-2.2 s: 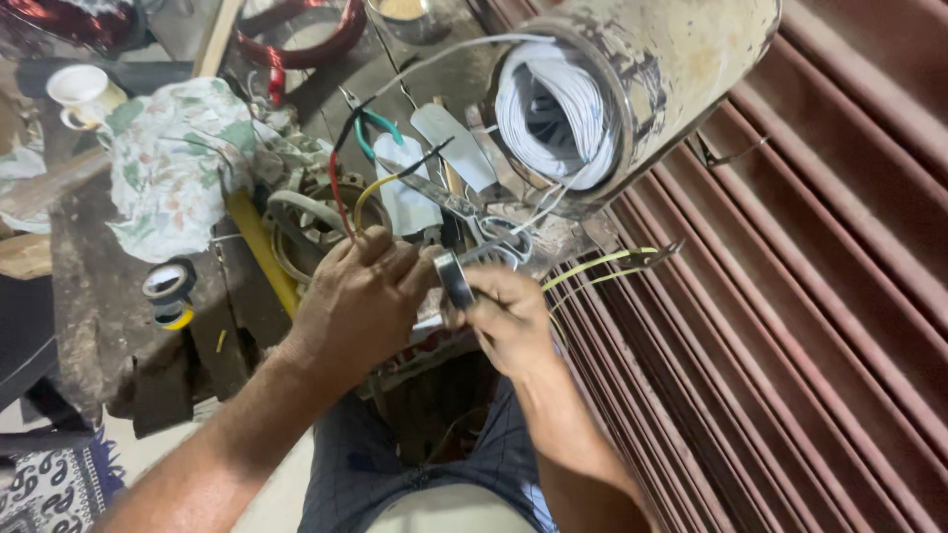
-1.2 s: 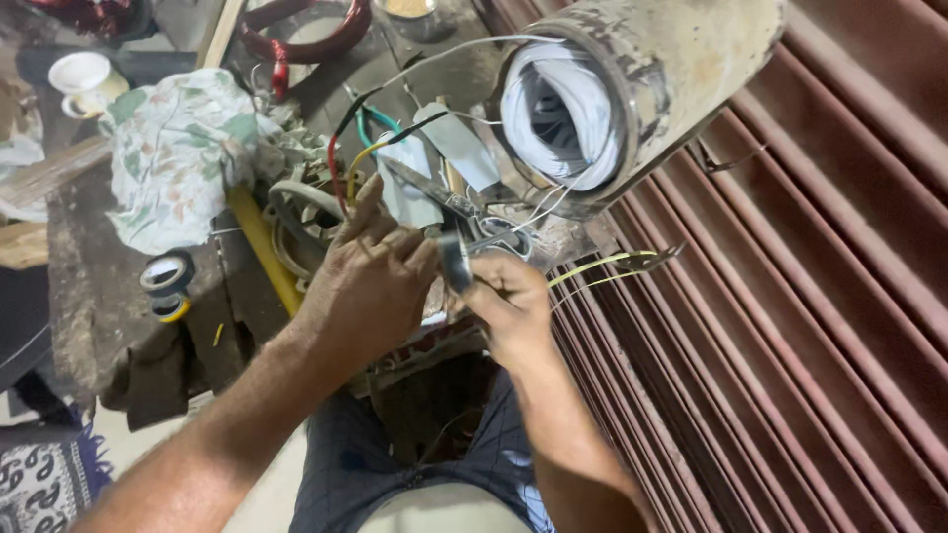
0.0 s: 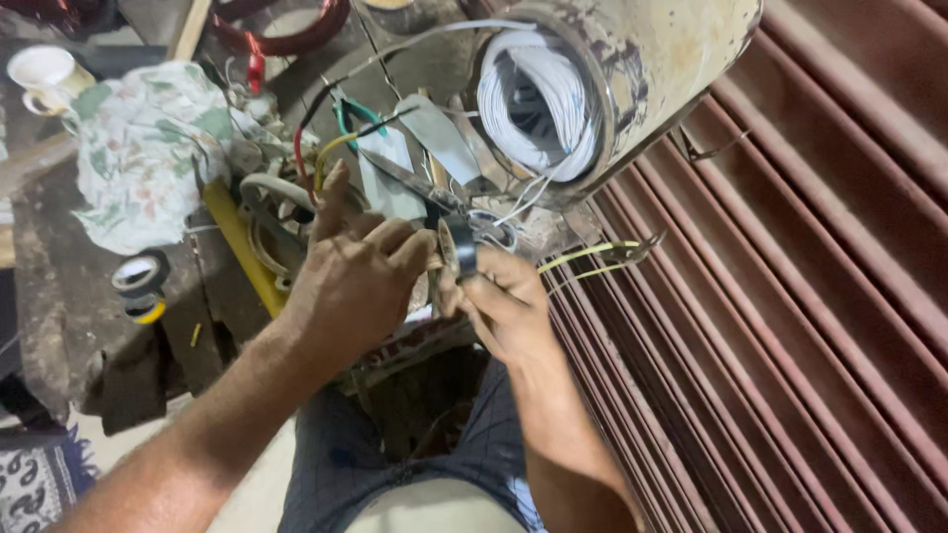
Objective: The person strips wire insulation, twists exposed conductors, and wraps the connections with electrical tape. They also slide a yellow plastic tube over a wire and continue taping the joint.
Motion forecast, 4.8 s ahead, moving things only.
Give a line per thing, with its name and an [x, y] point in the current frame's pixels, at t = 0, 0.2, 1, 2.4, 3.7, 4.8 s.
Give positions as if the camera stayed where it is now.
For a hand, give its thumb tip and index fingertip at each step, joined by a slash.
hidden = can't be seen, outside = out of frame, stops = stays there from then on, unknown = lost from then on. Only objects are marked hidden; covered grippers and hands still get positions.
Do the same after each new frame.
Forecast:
black electrical tape roll: [458, 247] [440, 207] [456, 251] [464, 254] [480, 265] [490, 276]
blue wire with taped joint: [437, 244] [445, 237] [438, 233] [456, 227] [474, 241] [482, 241]
left hand: [408, 254]/[421, 248] [426, 263]/[419, 264] [420, 255]/[428, 231] [435, 253]/[439, 241] [440, 264]/[450, 246] [468, 260]/[458, 263]
right hand: [471, 270]/[457, 263] [450, 232]/[457, 207] [473, 275]/[460, 257] [469, 206]/[447, 198] [482, 223]/[461, 221] [492, 229]/[468, 219]

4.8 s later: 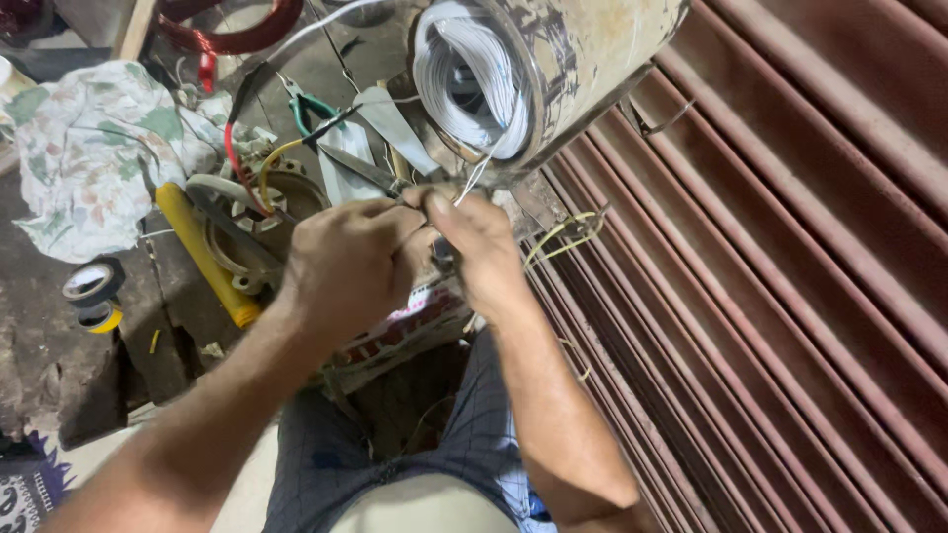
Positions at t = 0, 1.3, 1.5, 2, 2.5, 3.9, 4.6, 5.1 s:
black electrical tape roll: [443, 252] [443, 240] [449, 230] [430, 244] [407, 211] [416, 211] [430, 234] [400, 169]
blue wire with taped joint: [430, 216] [429, 214] [424, 207] [420, 215] [405, 212] [372, 221] [380, 216] [384, 212]
left hand: [414, 233]/[406, 238] [398, 220]/[394, 222] [388, 226]/[396, 207] [393, 227]/[394, 211] [399, 245]/[405, 222] [401, 217]/[409, 176] [431, 233]/[447, 243] [416, 249]/[366, 147]
right hand: [440, 203]/[417, 197] [450, 220]/[441, 205] [468, 218]/[443, 213] [430, 202]/[432, 216] [417, 246]/[410, 199] [452, 210]/[421, 173] [462, 213]/[432, 192] [430, 201]/[435, 183]

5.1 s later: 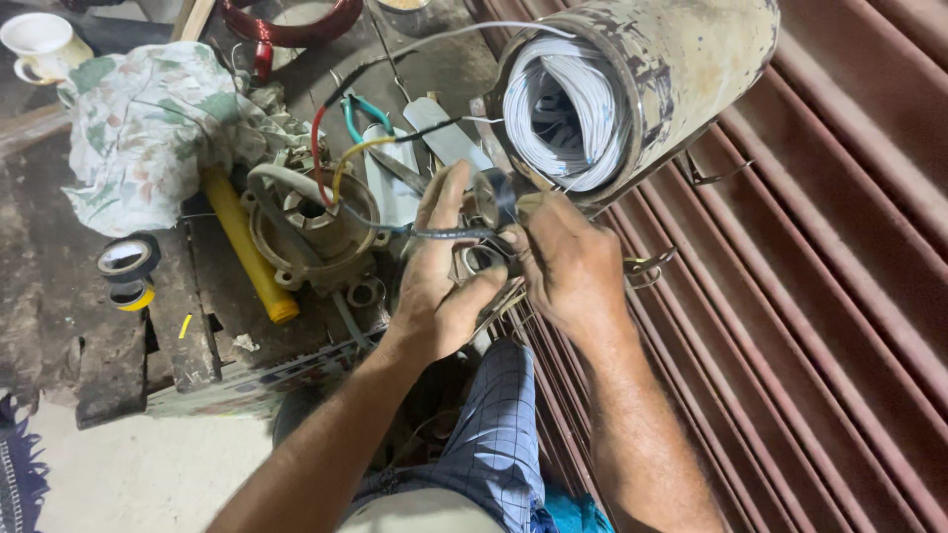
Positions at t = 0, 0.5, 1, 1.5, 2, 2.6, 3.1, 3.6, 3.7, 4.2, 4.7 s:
black electrical tape roll: [498, 197] [487, 236] [481, 239] [479, 244] [483, 248] [476, 250] [474, 253] [474, 253] [475, 251] [496, 277] [484, 239]
blue wire with taped joint: [462, 232] [462, 248] [463, 245] [461, 246] [461, 246] [462, 243] [461, 244] [458, 245] [458, 246] [459, 250] [442, 240]
left hand: [491, 274]/[461, 170] [469, 246]/[476, 206] [451, 233]/[465, 207] [458, 327]/[453, 321] [459, 248]/[467, 220] [453, 277]/[455, 201] [449, 279]/[456, 268] [447, 289]/[446, 266] [437, 261]/[431, 210] [490, 266]/[503, 260] [465, 242]/[481, 228]
right hand: [509, 228]/[517, 212] [507, 218]/[507, 207] [507, 248]/[502, 223] [510, 244]/[504, 227] [508, 246]/[502, 230] [506, 243]/[501, 232] [507, 244]/[500, 233] [507, 244]/[498, 231] [509, 245]/[500, 232] [520, 248]/[500, 230] [501, 253]/[503, 229]

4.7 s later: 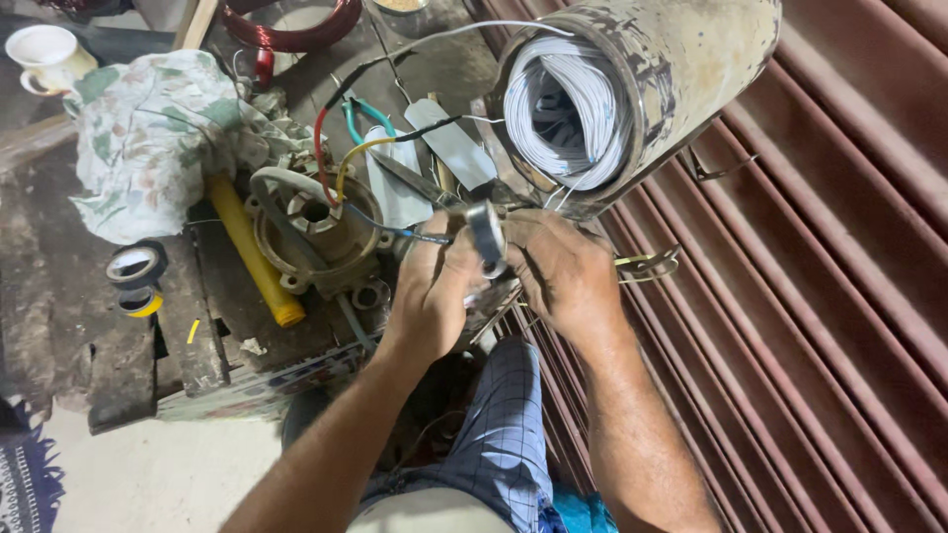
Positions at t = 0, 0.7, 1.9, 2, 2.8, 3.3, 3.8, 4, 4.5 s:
black electrical tape roll: [486, 237] [489, 271] [482, 278] [480, 291] [478, 267] [486, 312] [475, 240] [492, 234] [480, 311]
blue wire with taped joint: [444, 238] [461, 259] [465, 259] [464, 266] [466, 273] [467, 281] [463, 271] [464, 274] [461, 285]
left hand: [467, 241]/[483, 226] [469, 259]/[480, 229] [467, 263]/[478, 243] [469, 279]/[474, 259] [469, 275]/[478, 225] [484, 301]/[498, 311] [466, 295]/[442, 215] [457, 296]/[476, 228] [476, 313]/[481, 338]
right hand: [503, 251]/[505, 227] [524, 261]/[498, 238] [507, 258]/[498, 233] [523, 268]/[494, 249] [482, 254]/[495, 255] [511, 279]/[491, 262] [482, 269]/[498, 259] [474, 252]/[499, 265] [502, 289]/[489, 271]

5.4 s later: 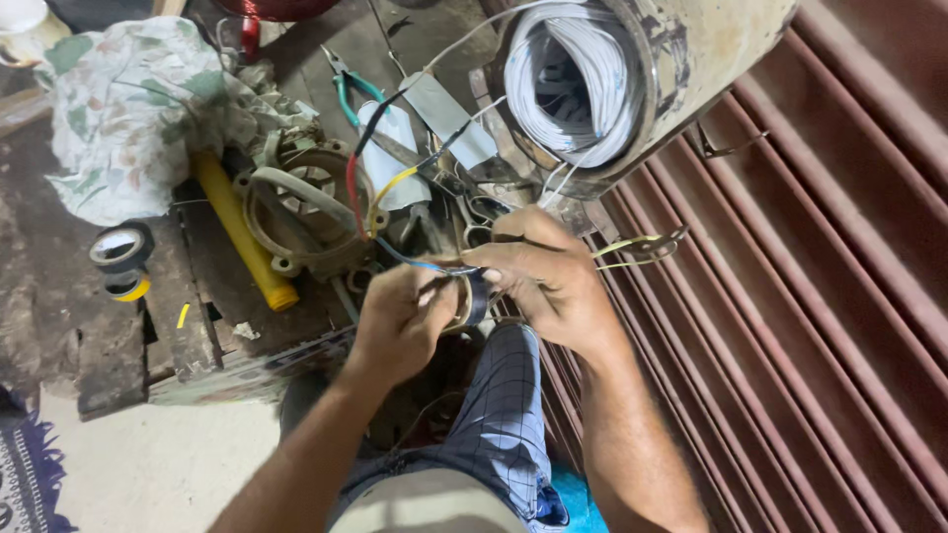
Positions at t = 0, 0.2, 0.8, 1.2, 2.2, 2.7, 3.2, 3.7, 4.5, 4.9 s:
black electrical tape roll: [468, 299] [461, 297] [463, 277] [465, 315] [449, 309] [457, 244] [441, 309] [431, 296] [441, 327] [412, 418]
blue wire with taped joint: [462, 271] [449, 271] [458, 271] [458, 281] [451, 282] [413, 258] [456, 276] [461, 265] [459, 275] [448, 257]
left hand: [457, 282]/[459, 290] [446, 305]/[468, 308] [439, 282]/[470, 227] [444, 306]/[455, 293] [438, 295]/[446, 280] [419, 263]/[435, 221] [453, 351]/[440, 284] [433, 336]/[405, 284] [412, 276]/[418, 276] [398, 267]/[398, 262]
right hand: [488, 275]/[472, 253] [490, 283]/[478, 256] [458, 250]/[485, 255] [484, 283]/[467, 264] [465, 287]/[459, 261] [448, 280]/[470, 267] [483, 280]/[487, 262] [455, 300]/[443, 255] [441, 313]/[422, 309] [402, 406]/[394, 389]

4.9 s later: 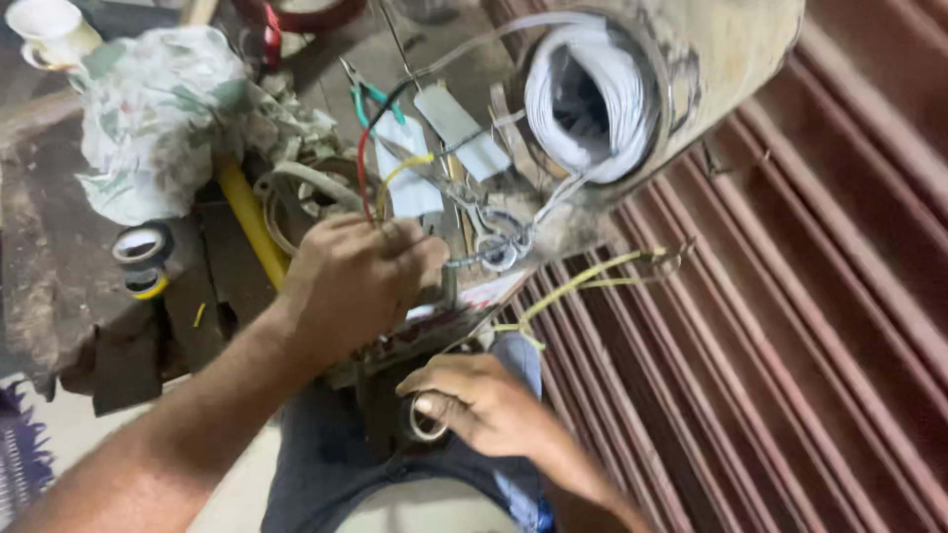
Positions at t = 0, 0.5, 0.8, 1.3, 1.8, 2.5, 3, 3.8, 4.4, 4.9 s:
black electrical tape roll: [428, 416] [493, 333] [484, 335] [464, 239] [458, 237] [450, 235] stops
large metal scissors: [465, 198] [465, 198] [465, 198] [465, 198] [465, 198] [460, 193] [474, 210] [471, 361] [377, 395] [338, 360]
yellow plastic tube: [252, 222] [252, 222] [252, 222] [252, 222] [252, 222] [248, 233] [235, 249] [246, 239] [238, 248] [237, 250]
left hand: [420, 269]/[420, 264] [434, 272]/[433, 221] [384, 241]/[382, 203] [317, 268]/[310, 261] [136, 281]/[107, 267] [293, 269]/[262, 221] [268, 260]/[209, 221] [263, 240]/[262, 232] [260, 262]/[258, 223] [262, 269]/[256, 233]
right hand: [418, 404]/[410, 388] [497, 324]/[478, 298] [485, 315]/[464, 302] [461, 233]/[469, 222] [465, 226]/[468, 204] [498, 248]/[489, 225] [507, 264]/[510, 236] [502, 412]/[491, 414] [417, 427]/[399, 444] [356, 398]/[353, 421]

